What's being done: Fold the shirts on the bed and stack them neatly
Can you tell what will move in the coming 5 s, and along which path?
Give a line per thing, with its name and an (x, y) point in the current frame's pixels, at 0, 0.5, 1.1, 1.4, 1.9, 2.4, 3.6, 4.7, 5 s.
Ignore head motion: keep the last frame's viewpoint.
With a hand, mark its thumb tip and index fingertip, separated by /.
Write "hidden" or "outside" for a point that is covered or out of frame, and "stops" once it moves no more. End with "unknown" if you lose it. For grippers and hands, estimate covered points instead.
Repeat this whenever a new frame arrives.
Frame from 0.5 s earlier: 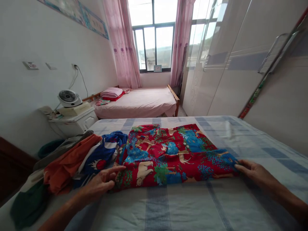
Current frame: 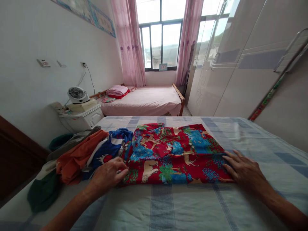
red patterned shirt: (173, 155) (182, 155) (182, 155) (181, 154) (173, 157) (173, 153) (176, 161) (183, 160) (182, 161)
left hand: (128, 168)/(129, 169) (146, 146)/(143, 142) (132, 159)/(138, 162) (150, 170)/(151, 154) (139, 128)/(138, 129) (143, 124)/(142, 124) (142, 149)/(146, 151) (131, 156)/(128, 147) (129, 162)/(124, 162)
right hand: (223, 164)/(218, 156) (167, 149)/(170, 146) (177, 164)/(168, 161) (164, 178)/(161, 157) (194, 129)/(189, 125) (201, 124)/(199, 125) (212, 135)/(212, 136) (157, 155)/(156, 144) (156, 157)/(155, 147)

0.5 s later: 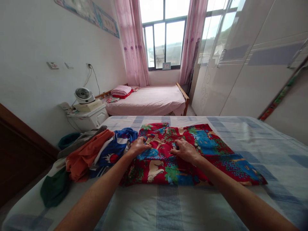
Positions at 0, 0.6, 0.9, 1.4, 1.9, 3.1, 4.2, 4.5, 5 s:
red patterned shirt: (188, 156) (188, 157) (187, 156) (177, 157) (178, 154) (181, 163) (189, 161) (188, 163) (182, 165)
left hand: (150, 147)/(147, 142) (137, 159)/(143, 162) (155, 171)/(155, 154) (144, 128)/(142, 129) (148, 124)/(146, 125) (147, 149)/(151, 152) (136, 155)/(132, 147) (134, 162)/(129, 162) (139, 161)/(138, 160)
right hand: (172, 149)/(175, 146) (183, 166)/(174, 163) (170, 179)/(166, 158) (199, 129)/(195, 126) (207, 125)/(205, 125) (219, 136)/(219, 137) (162, 156)/(161, 144) (161, 158)/(160, 147) (181, 152)/(182, 142)

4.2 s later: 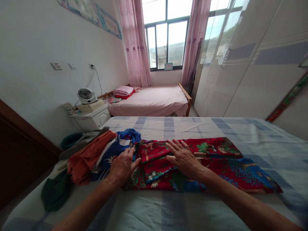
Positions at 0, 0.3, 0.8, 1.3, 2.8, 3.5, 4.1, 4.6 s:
red patterned shirt: (195, 166) (194, 167) (188, 169) (216, 162) (229, 161) (208, 121) (200, 167) (193, 160)
left hand: (139, 158)/(135, 149) (137, 165)/(131, 165) (143, 165)/(142, 163) (220, 137)/(213, 139) (191, 143)/(196, 143) (190, 113)/(185, 112) (183, 183)/(187, 168) (180, 179)/(183, 166)
right hand: (167, 159)/(165, 147) (165, 161)/(164, 149) (187, 156)/(187, 145) (224, 142)/(203, 140) (223, 170)/(213, 164) (249, 126)/(241, 120) (255, 206)/(250, 197) (211, 175)/(208, 172)

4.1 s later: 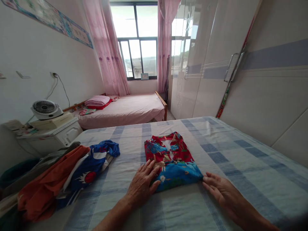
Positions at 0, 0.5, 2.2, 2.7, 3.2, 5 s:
red patterned shirt: (171, 162) (167, 158) (246, 174) stops
left hand: (159, 180)/(161, 165) (156, 176)/(158, 165) (143, 196)/(145, 186) outside outside outside
right hand: (205, 179)/(204, 174) (177, 165)/(176, 164) unknown

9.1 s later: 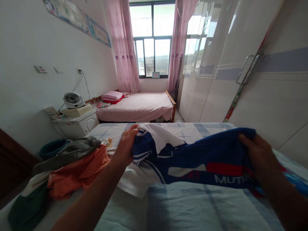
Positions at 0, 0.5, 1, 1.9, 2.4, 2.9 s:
blue and white basketball jersey: (188, 160) (182, 196) (175, 196) (172, 159) (173, 161) (170, 182)
left hand: (147, 134)/(149, 135) (102, 175)/(102, 170) (125, 172)/(124, 175) (151, 218)/(156, 203) (120, 165)/(123, 166) (125, 147)/(123, 146)
right hand: (231, 140)/(228, 135) (227, 171)/(224, 165) (192, 153)/(191, 155) (213, 188)/(204, 173) (224, 177)/(217, 171) (201, 144)/(200, 141)

